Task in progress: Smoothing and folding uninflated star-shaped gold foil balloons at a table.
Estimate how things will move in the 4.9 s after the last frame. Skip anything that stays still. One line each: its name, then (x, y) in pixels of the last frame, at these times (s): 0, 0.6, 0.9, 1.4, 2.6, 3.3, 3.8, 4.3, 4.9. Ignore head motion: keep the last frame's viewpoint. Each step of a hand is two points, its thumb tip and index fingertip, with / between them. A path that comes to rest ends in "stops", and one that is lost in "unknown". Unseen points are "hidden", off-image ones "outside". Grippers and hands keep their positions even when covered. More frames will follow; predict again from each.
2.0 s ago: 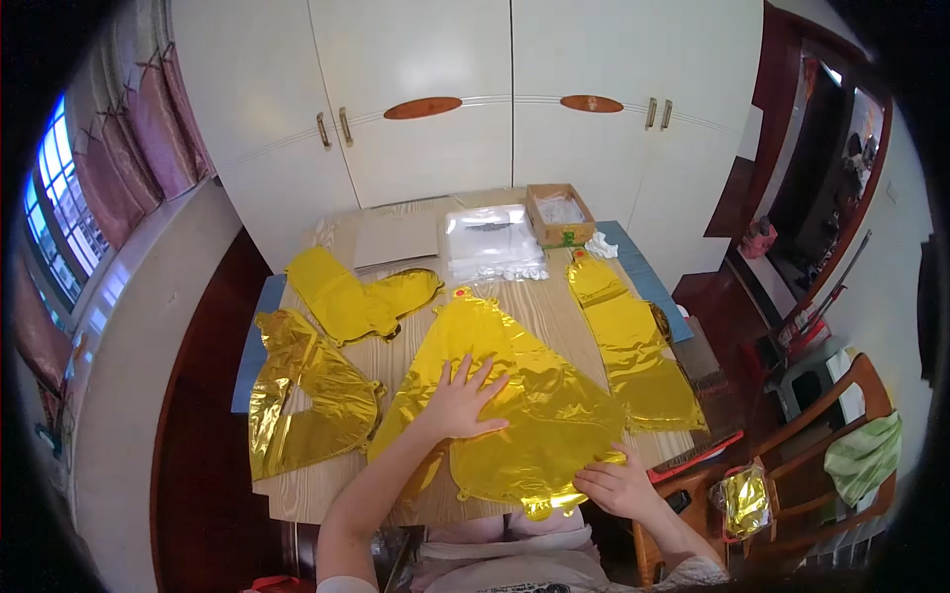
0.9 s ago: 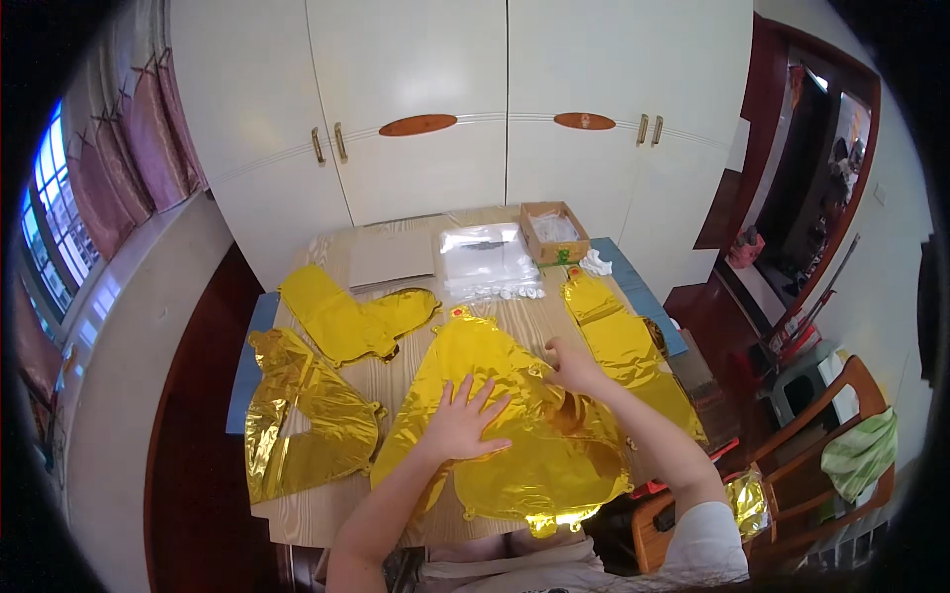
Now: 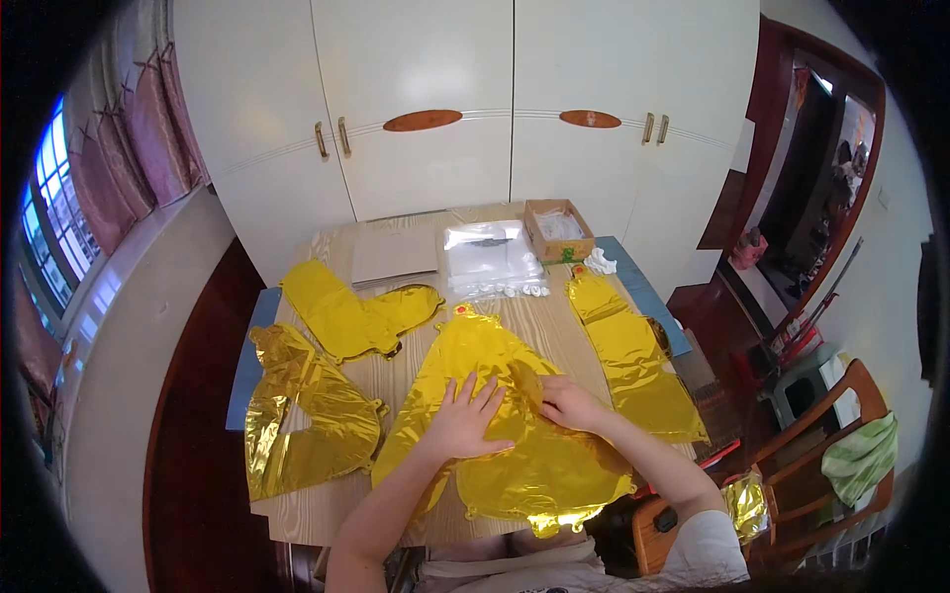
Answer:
left hand: (511, 444)/(498, 390) (511, 447)/(488, 407) (507, 447)/(493, 400) (497, 419)/(504, 403) (520, 420)/(518, 381) stops
right hand: (535, 409)/(530, 395) (525, 419)/(513, 372) (525, 423)/(510, 362) unknown

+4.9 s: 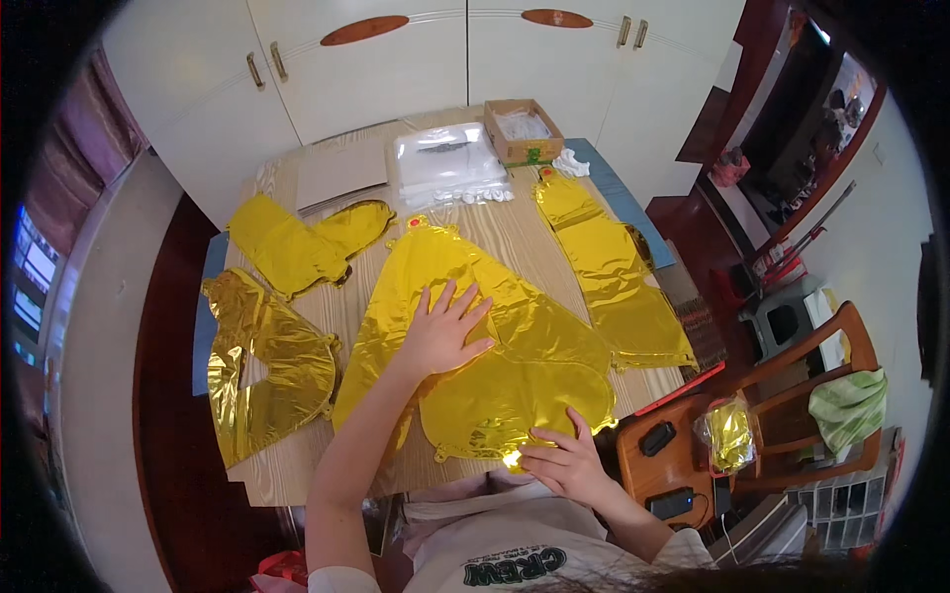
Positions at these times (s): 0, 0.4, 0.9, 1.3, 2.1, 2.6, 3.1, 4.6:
right hand: (532, 470)/(524, 463) (585, 461)/(597, 451) (565, 434)/(562, 444) (528, 451)/(534, 444) (530, 420)/(529, 391) (517, 427)/(516, 394) (532, 438)/(526, 408) (526, 452)/(501, 379)

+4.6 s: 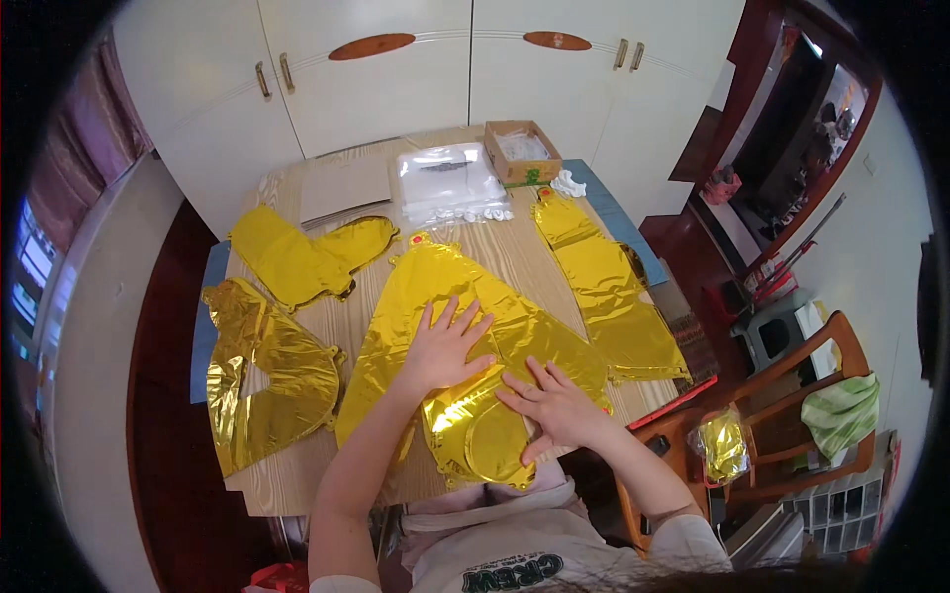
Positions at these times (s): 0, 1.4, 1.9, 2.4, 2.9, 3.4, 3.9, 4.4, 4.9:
left hand: (492, 360)/(488, 315) (494, 413)/(501, 366) (492, 411)/(512, 387) (493, 414)/(509, 378) (493, 414)/(508, 378) (492, 415)/(510, 379) (492, 413)/(506, 373) (490, 415)/(504, 373) unknown
right hand: (525, 463)/(501, 392) (520, 453)/(513, 401) (522, 462)/(511, 420) (534, 474)/(515, 442) (541, 470)/(528, 464) (519, 442)/(515, 419) (544, 453)/(529, 437) outside outside/(585, 584)

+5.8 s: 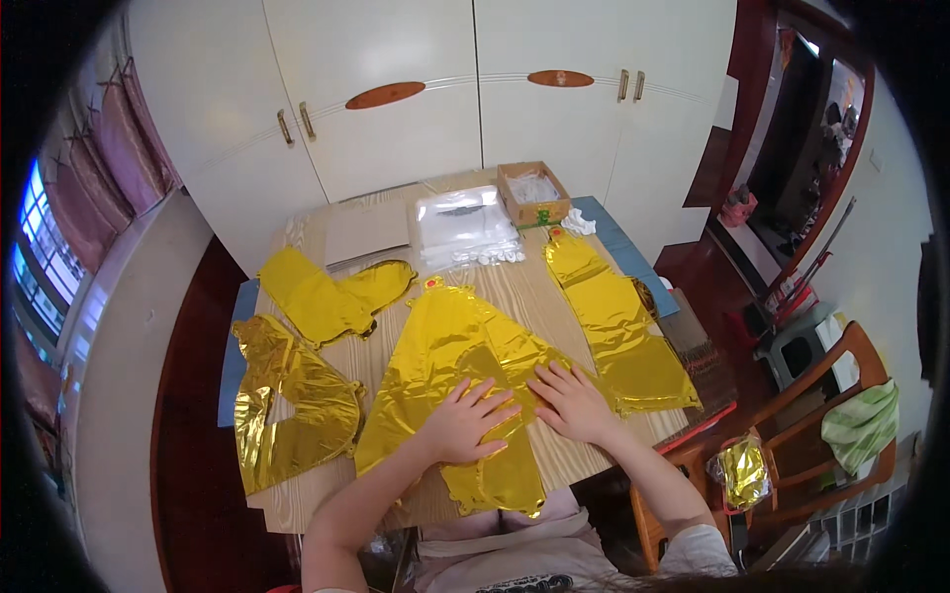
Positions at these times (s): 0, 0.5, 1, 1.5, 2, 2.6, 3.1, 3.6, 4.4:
large gold foil balloon: (473, 397) (474, 392) (472, 393) (468, 395) (457, 391) stops
left hand: (504, 444)/(517, 408) (500, 435)/(513, 399) (500, 434)/(512, 398) (496, 425)/(501, 385) (470, 389)/(463, 375) (468, 399)/(454, 377) (467, 401)/(454, 376) (483, 338)/(464, 328) (486, 321)/(475, 321)
right hand: (538, 411)/(534, 382) (538, 411)/(535, 382) (563, 384)/(571, 346) (559, 406)/(566, 366) (481, 428)/(473, 402) (542, 415)/(522, 410) (544, 416)/(528, 416) stops

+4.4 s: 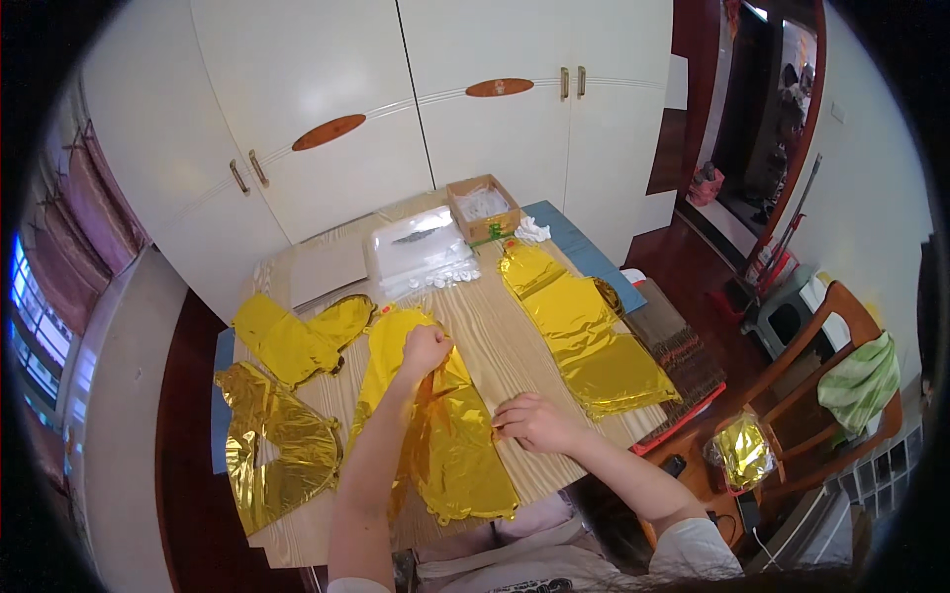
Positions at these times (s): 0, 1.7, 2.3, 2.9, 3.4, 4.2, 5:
left hand: (451, 342)/(441, 344) (487, 442)/(490, 416) (483, 411)/(474, 403) (471, 373)/(458, 368) (464, 357)/(450, 354) (449, 332)/(431, 320) (468, 400)/(462, 364)

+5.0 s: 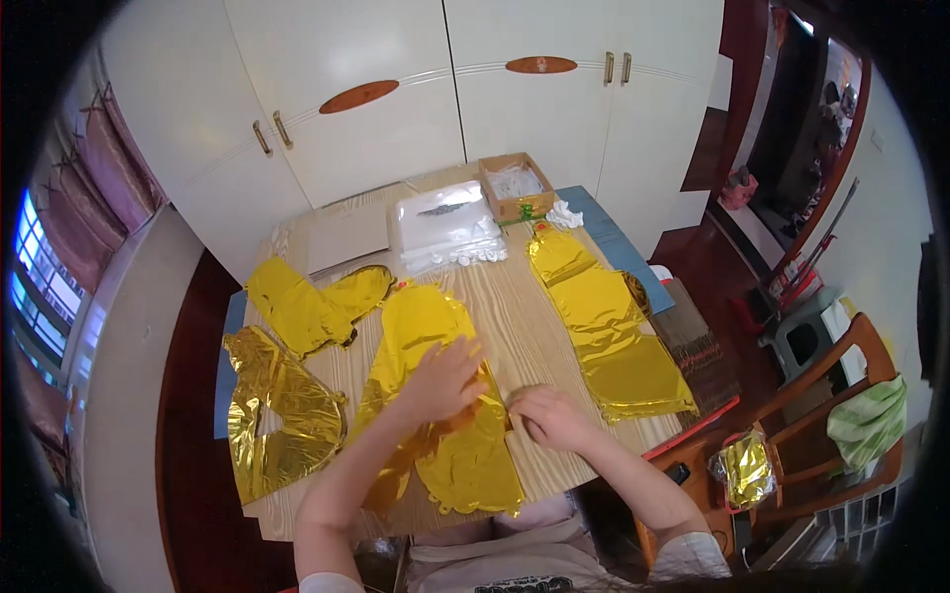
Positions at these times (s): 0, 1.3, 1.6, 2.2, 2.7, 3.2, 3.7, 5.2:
left hand: (482, 387)/(480, 348) (487, 426)/(477, 385) (491, 429)/(485, 387) (504, 415)/(493, 387) (494, 362)/(474, 351) (480, 338)/(465, 321) (485, 348)/(461, 303) (482, 341)/(455, 287)
right hand: (527, 420)/(512, 409) (526, 428)/(516, 424) (525, 428)/(516, 423) (525, 428)/(517, 422) (525, 427)/(516, 423) (524, 428)/(516, 424) (528, 437)/(524, 433) (538, 430)/(515, 428)

